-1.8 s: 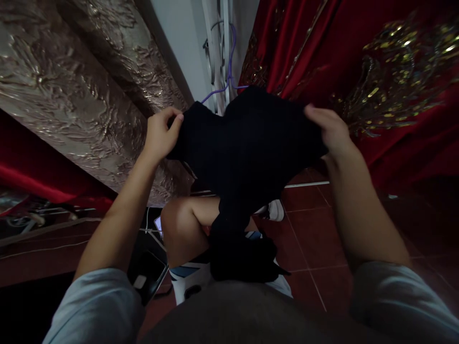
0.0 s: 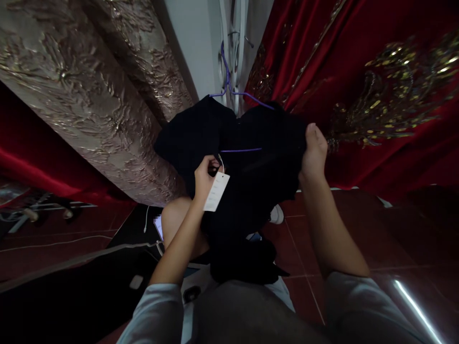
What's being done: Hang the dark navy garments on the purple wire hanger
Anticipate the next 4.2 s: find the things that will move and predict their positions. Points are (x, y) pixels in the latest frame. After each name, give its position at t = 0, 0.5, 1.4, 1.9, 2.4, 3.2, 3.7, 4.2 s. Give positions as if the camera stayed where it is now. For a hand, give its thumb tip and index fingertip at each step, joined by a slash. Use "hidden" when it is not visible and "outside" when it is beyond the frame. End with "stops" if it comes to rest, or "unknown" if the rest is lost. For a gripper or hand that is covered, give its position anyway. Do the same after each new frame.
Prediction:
dark navy garment: (233, 167) (240, 161) (244, 160) (248, 161) (246, 162) (233, 163) (241, 173) (249, 161)
left hand: (224, 169)/(220, 167) (231, 165)/(226, 171) (242, 162)/(240, 161) (235, 164)/(226, 165) (240, 171)/(233, 169) (242, 193)/(236, 189) (244, 122)/(239, 120) (203, 152)/(201, 153)
right hand: (312, 121)/(300, 129) (308, 132)/(308, 127) (239, 201)/(239, 213) (236, 202)/(239, 215) (235, 203)/(237, 215) (259, 99)/(249, 127) (245, 120)/(245, 137) (228, 171)/(231, 181)

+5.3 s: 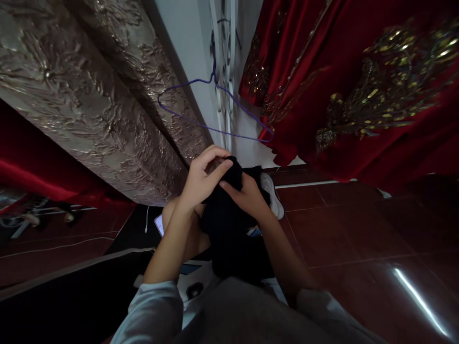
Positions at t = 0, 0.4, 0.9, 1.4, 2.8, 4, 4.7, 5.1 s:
dark navy garment: (226, 210) (237, 199) (230, 186) (225, 178) (241, 152) (209, 173) (225, 156) (226, 166)
purple wire hanger: (215, 103) (215, 103) (215, 103) (231, 103) (222, 91) (248, 112) (251, 75) (237, 86)
left hand: (229, 160)/(229, 158) (223, 199)/(223, 203) (199, 189)/(196, 194) (175, 125)/(181, 128) (189, 109)/(185, 117) unknown
right hand: (223, 183)/(226, 174) (253, 132)/(248, 137) (235, 132)/(239, 142) (251, 136)/(260, 147) unknown

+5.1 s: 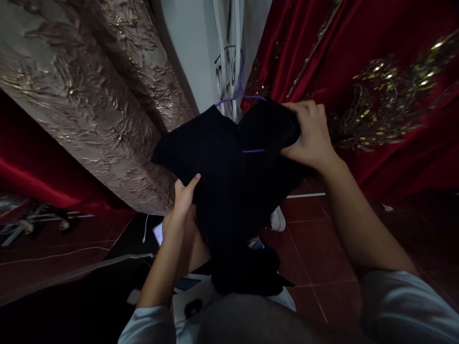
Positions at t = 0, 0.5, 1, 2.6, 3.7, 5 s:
dark navy garment: (229, 177) (232, 178) (234, 171) (232, 173) (242, 196) (234, 214)
left hand: (200, 175)/(195, 169) (208, 197)/(205, 192) (230, 212)/(232, 202) (240, 198)/(242, 200) (207, 165)/(206, 169) (222, 192)/(220, 195)
right hand: (271, 144)/(281, 106) (234, 190)/(239, 189) (234, 207)/(239, 215) (248, 126)/(241, 138) (236, 177)/(237, 187) (221, 157)/(217, 146)

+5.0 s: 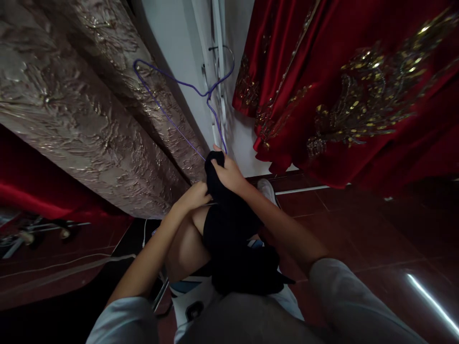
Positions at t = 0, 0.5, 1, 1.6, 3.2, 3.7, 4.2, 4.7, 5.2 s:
dark navy garment: (229, 215) (228, 213) (229, 204) (208, 200) (238, 166) (246, 149) (205, 231) (212, 192) (221, 175)
purple wire hanger: (197, 110) (197, 110) (197, 110) (224, 124) (228, 103) (245, 65) (199, 175) (192, 137) (202, 99)
left hand: (217, 193)/(216, 196) (210, 191)/(211, 195) (181, 180)/(182, 186) (181, 134)/(185, 130) (208, 121)/(209, 108) (188, 125)/(180, 109) (200, 199)/(197, 185) (155, 161)/(146, 151) (213, 185)/(214, 177)
right hand: (212, 158)/(209, 147) (213, 151)/(212, 142) (232, 152)/(235, 159) (209, 155)/(212, 165) (302, 119)/(301, 125) unknown

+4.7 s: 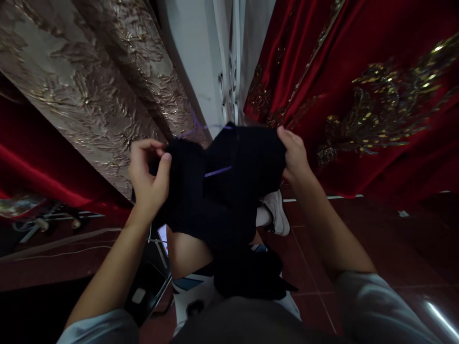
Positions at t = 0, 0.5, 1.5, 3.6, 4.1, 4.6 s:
dark navy garment: (222, 191) (230, 176) (231, 177) (246, 179) (245, 178) (235, 212)
purple wire hanger: (207, 139) (220, 104) (231, 125) stops
left hand: (172, 159)/(166, 149) (222, 185)/(223, 178) (235, 210)/(224, 199) (177, 169)/(180, 167) unknown
right hand: (278, 127)/(272, 139) (309, 111)/(301, 128) (263, 200)/(268, 197) (250, 195)/(250, 203) (248, 195)/(246, 204) (241, 200)/(247, 196)

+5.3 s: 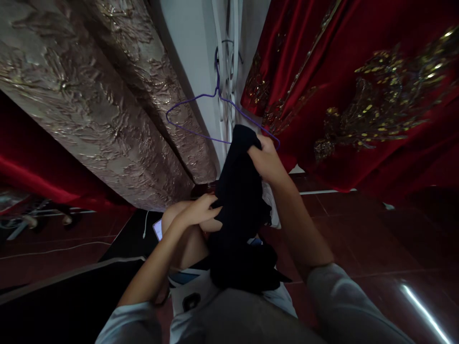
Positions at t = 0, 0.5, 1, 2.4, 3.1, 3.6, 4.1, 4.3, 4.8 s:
dark navy garment: (238, 196) (233, 191) (227, 185) (247, 155) (218, 213) (215, 171) (230, 172) (231, 175) (230, 169)
purple wire hanger: (219, 115) (219, 115) (233, 111) (224, 95) (198, 158) (257, 108) (237, 101) (239, 108) (239, 108)
left hand: (225, 206)/(224, 207) (186, 183)/(182, 188) (185, 131)/(188, 125) (199, 113)/(191, 124) (220, 150)/(220, 152) (170, 144)/(191, 149) (198, 170)/(187, 159) (202, 177)/(193, 167) (217, 200)/(214, 191)
right hand: (239, 144)/(239, 147) (255, 143)/(265, 152) (254, 148)/(255, 154) (336, 96)/(303, 103) (229, 176)/(229, 139) (264, 151)/(289, 120) (268, 140)/(279, 99) (257, 155)/(274, 120) (232, 194)/(234, 202)

